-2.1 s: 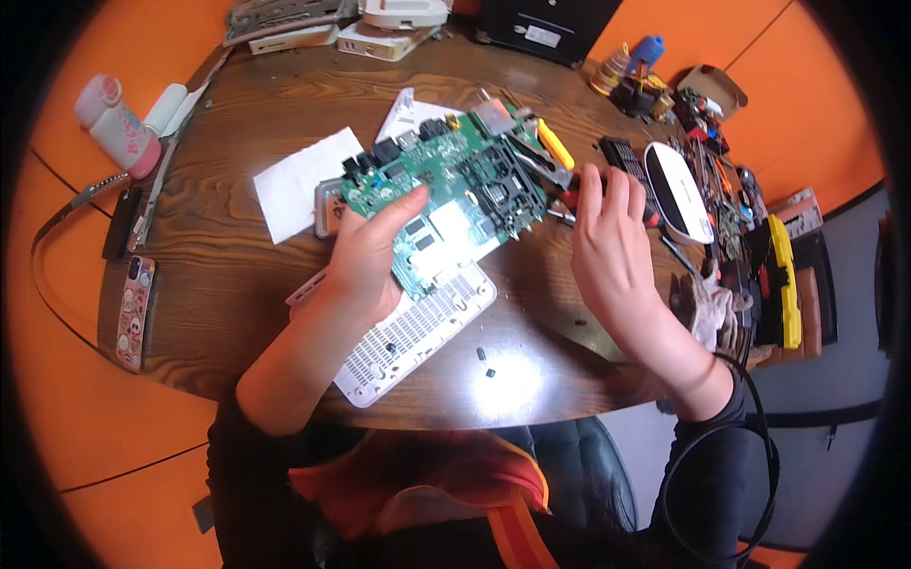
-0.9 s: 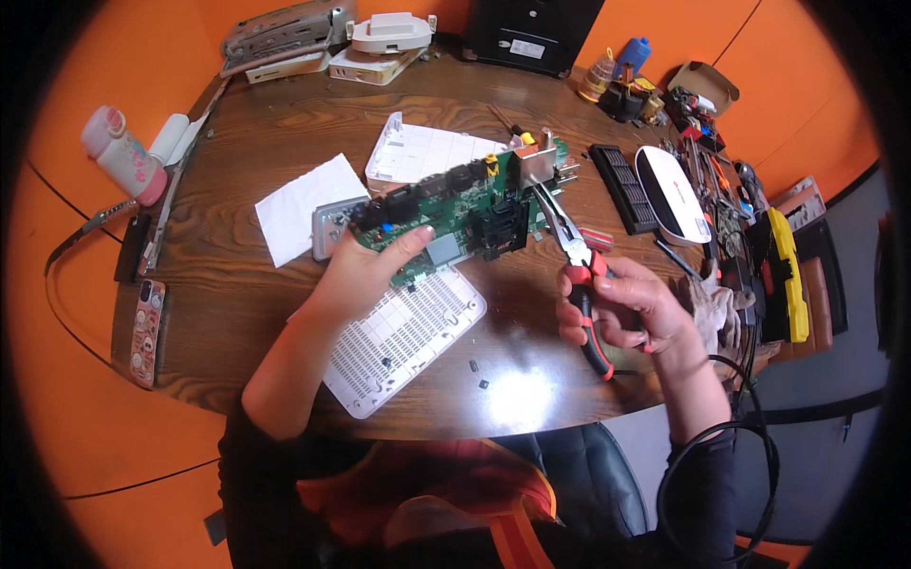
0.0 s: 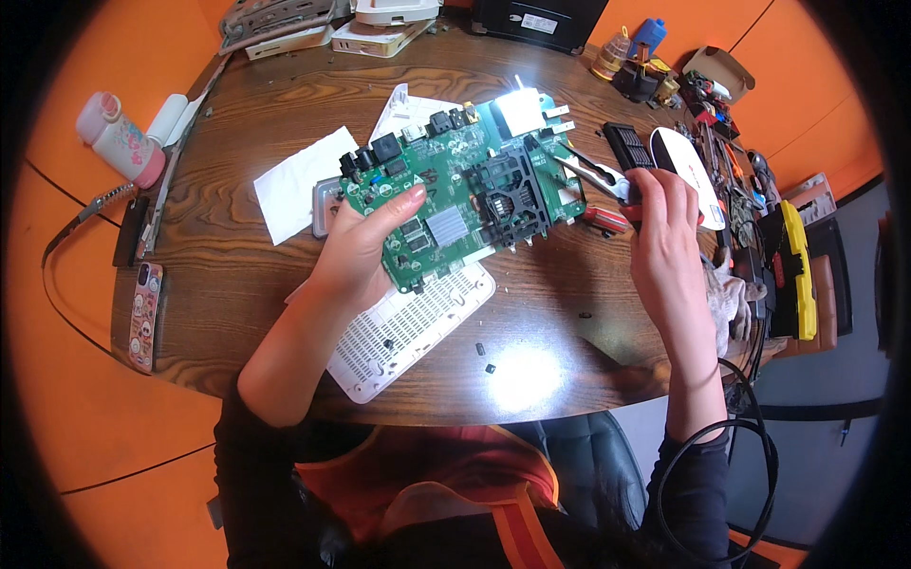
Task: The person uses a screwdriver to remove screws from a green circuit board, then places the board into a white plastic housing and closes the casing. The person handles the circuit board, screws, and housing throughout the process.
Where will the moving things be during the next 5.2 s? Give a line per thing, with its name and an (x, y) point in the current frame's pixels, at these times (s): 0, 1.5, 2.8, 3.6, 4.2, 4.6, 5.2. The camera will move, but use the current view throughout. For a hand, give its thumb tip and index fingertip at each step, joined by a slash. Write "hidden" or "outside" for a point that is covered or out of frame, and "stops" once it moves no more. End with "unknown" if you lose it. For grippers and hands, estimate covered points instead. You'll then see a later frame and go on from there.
green circuit board: (463, 192) (470, 228) (472, 222) (460, 204) (471, 199) (459, 186) (468, 208)
red and black needle-nose pliers: (623, 188) (614, 208) (616, 217) (574, 191) (608, 231) (642, 224) (605, 175)
left hand: (420, 189)/(429, 164) (439, 210)/(446, 189) (439, 207)/(450, 185) (451, 215)/(456, 177) (448, 222)/(440, 188) (420, 190)/(430, 164) (434, 204)/(441, 177)
right hand: (646, 221)/(638, 174) (636, 213)/(623, 181) (630, 251)/(623, 217) (590, 229)/(591, 211) (604, 270)/(603, 268) (628, 259)/(615, 227) (623, 192)/(616, 156)

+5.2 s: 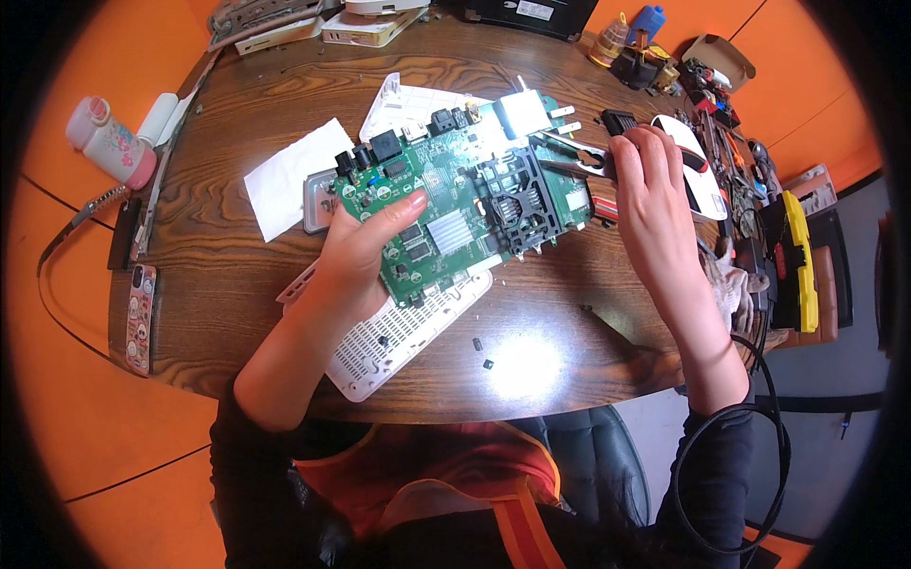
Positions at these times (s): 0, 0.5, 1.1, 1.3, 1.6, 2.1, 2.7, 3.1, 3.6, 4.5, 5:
green circuit board: (463, 199) (471, 216) (478, 224) (484, 232) (465, 209) (467, 203) (450, 188) (449, 178) (449, 180) (458, 194) (471, 206)
red and black needle-nose pliers: (605, 164) (603, 178) (595, 202) (609, 221) (636, 241) (651, 223) (660, 240) (637, 238) (617, 240) (664, 200) (634, 219)
left hand: (427, 196)/(434, 167) (424, 198)/(436, 169) (432, 213)/(438, 186) (448, 231)/(446, 200) (422, 198)/(426, 176) (408, 195)/(426, 172) (389, 186)/(401, 161) (382, 181)/(403, 158) (380, 173)/(406, 158) (401, 186)/(407, 167) (396, 202)/(411, 176)
right hand: (623, 181)/(616, 144) (624, 177)/(619, 152) (618, 206)/(618, 202) (620, 235)/(625, 222) (623, 263)/(627, 253) (637, 222)/(625, 225) (640, 258)/(635, 226) (626, 294)/(612, 225) (629, 294)/(590, 236) (631, 213)/(658, 163) (616, 240)/(615, 191)

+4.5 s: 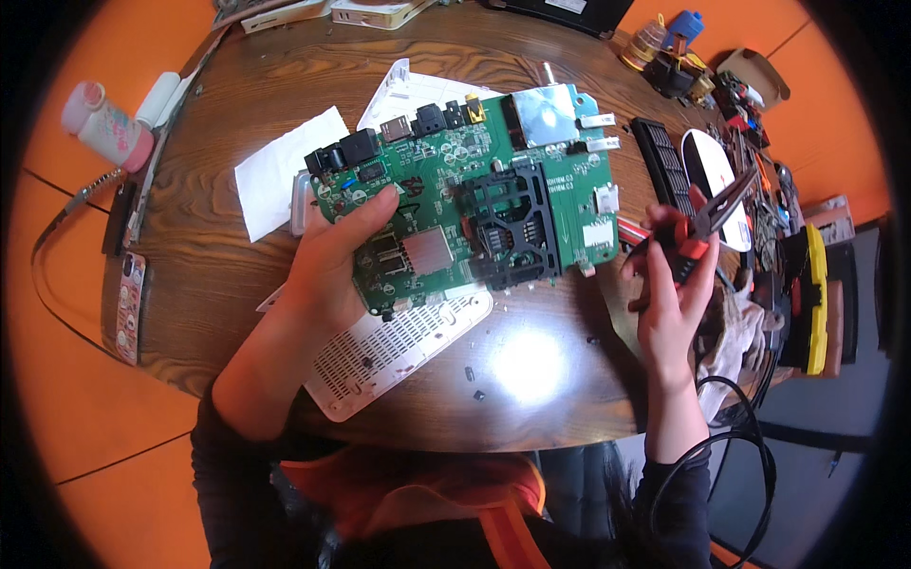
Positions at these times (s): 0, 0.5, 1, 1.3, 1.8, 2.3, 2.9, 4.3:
green circuit board: (463, 206) (476, 222) (483, 234) (488, 233) (477, 233) (472, 232) stops
red and black needle-nose pliers: (695, 232) (660, 251) (670, 264) (677, 262) (675, 260) stops
left hand: (396, 194)/(407, 169) (389, 214)/(409, 182) (414, 234)/(429, 202) (360, 209)/(423, 179) (328, 162)/(434, 160) (342, 155)/(440, 157) (360, 154)/(445, 164) (407, 203)/(446, 187)
right hand: (656, 242)/(692, 189) (637, 275)/(642, 215) (622, 295)/(649, 230) (621, 291)/(658, 226) stops

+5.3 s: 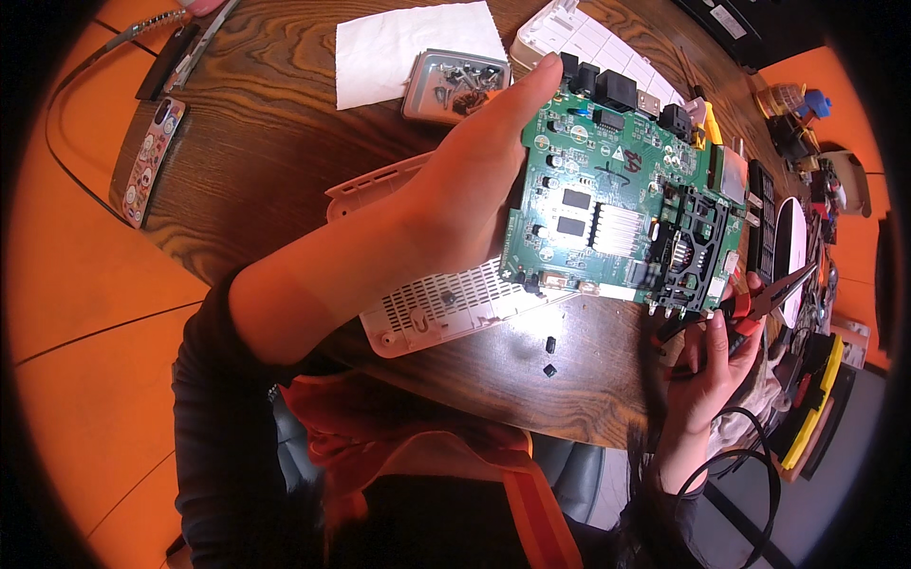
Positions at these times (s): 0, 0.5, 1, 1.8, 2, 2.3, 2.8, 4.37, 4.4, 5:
green circuit board: (626, 199) (626, 198) (631, 200) (655, 215) (651, 211) (630, 202) (563, 102) (644, 184) (643, 185) (635, 185)
red and black needle-nose pliers: (754, 306) (754, 307) (753, 307) (753, 309) (755, 309) (760, 311) (754, 267) (743, 289) stops
red-handled flat screwdriver: hidden hidden hidden hidden hidden hidden (696, 237) (790, 330) (786, 324) (762, 226)
left hand: (558, 54)/(625, 101) (559, 50)/(621, 98) (628, 196)/(642, 157) (661, 196)/(645, 163) (635, 134)/(622, 138) (571, 80)/(584, 119) (458, 13)/(522, 54) (599, 83)/(604, 134) (613, 98)/(613, 147) (652, 201)/(639, 178)
right hand: (714, 312)/(751, 273) (712, 311)/(749, 273) (713, 311)/(749, 273) (705, 313)/(745, 276) (706, 313)/(747, 274) (712, 313)/(750, 272) (736, 266)/(750, 254) (851, 393)/(838, 325) (849, 381)/(833, 316) (802, 222)/(840, 164)

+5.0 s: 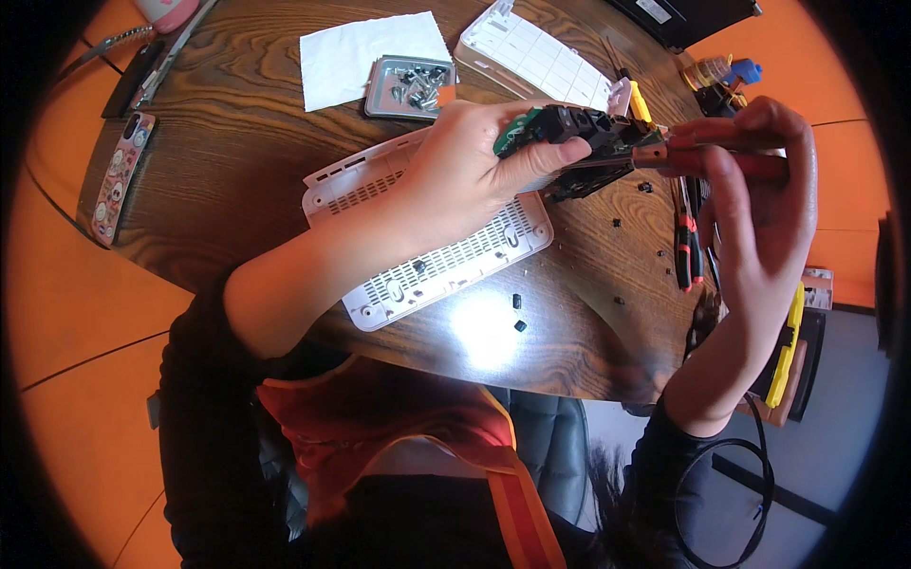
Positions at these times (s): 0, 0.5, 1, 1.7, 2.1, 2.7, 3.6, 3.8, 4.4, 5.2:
green circuit board: (569, 147) (560, 134) (535, 101) (529, 107) (505, 109) (491, 107) (525, 93) (516, 87) (521, 104) (491, 69)
red-handled flat screwdriver: (680, 156) (656, 154) (730, 241) (626, 254) (580, 260) (563, 265) (550, 270) (558, 275) (615, 261) (557, 247)
left hand: (584, 155)/(572, 144) (566, 132)/(549, 133) (450, 42)/(493, 60) (445, 36)/(488, 47) (444, 31)/(470, 35) (446, 38)/(473, 54) (486, 40)/(492, 76) (478, 30)/(493, 43) (456, 52)/(483, 64) (452, 17)/(472, 17)
right hand: (715, 147)/(743, 95) (650, 152)/(696, 110) (748, 281)/(798, 278) (596, 309)/(667, 277) (570, 281)/(597, 247) (549, 290)/(570, 261) (561, 263)/(534, 311) (579, 258)/(543, 304) (597, 279)/(624, 267) (559, 249)/(535, 265)

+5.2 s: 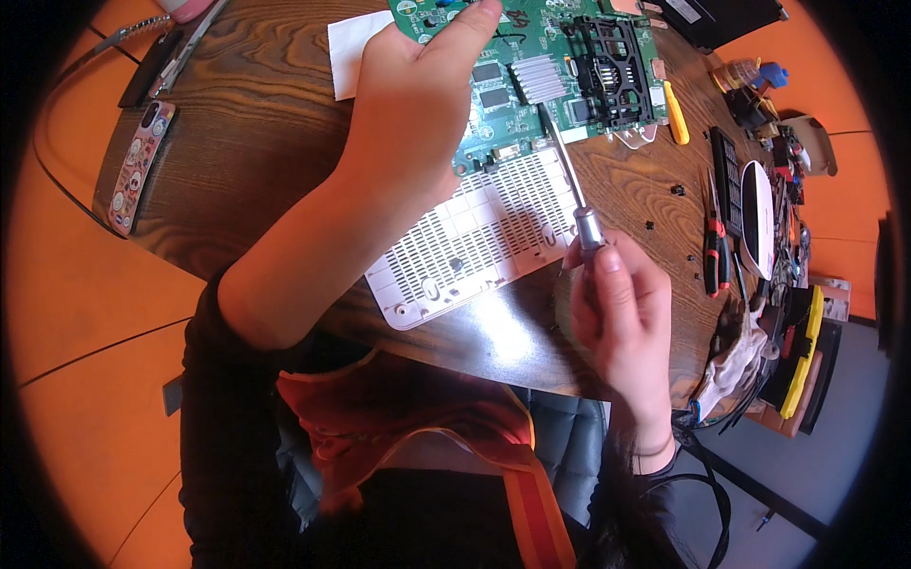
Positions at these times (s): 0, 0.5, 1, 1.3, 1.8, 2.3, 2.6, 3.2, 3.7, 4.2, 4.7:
green circuit board: (534, 64) (527, 48) (620, 127) (606, 112) (586, 95) (557, 82) (557, 89) (547, 81) (566, 86) (553, 95) (531, 113)
red-handled flat screwdriver: (594, 249) (680, 270) (719, 361) (672, 306) (673, 252) (670, 262) (629, 244) (592, 234) (611, 256) (634, 164) (614, 109)
left hand: (494, 8)/(513, 9) outside/(493, 7) (535, 31)/(567, 47) (566, 47)/(572, 52) (553, 36)/(559, 51) (518, 24)/(532, 29) (500, 30)/(526, 37) (499, 28)/(520, 33) (514, 28)/(529, 32) (520, 51)/(533, 55) (533, 58)/(544, 61)
right hand: (597, 252)/(572, 267) (655, 275)/(674, 243) (684, 362)/(740, 324) (671, 334)/(688, 288) (663, 269)/(678, 215) (664, 271)/(675, 231) (626, 272)/(640, 225) (581, 245)/(599, 213) (646, 245)/(601, 230) (607, 174)/(639, 155) (597, 137)/(608, 106)

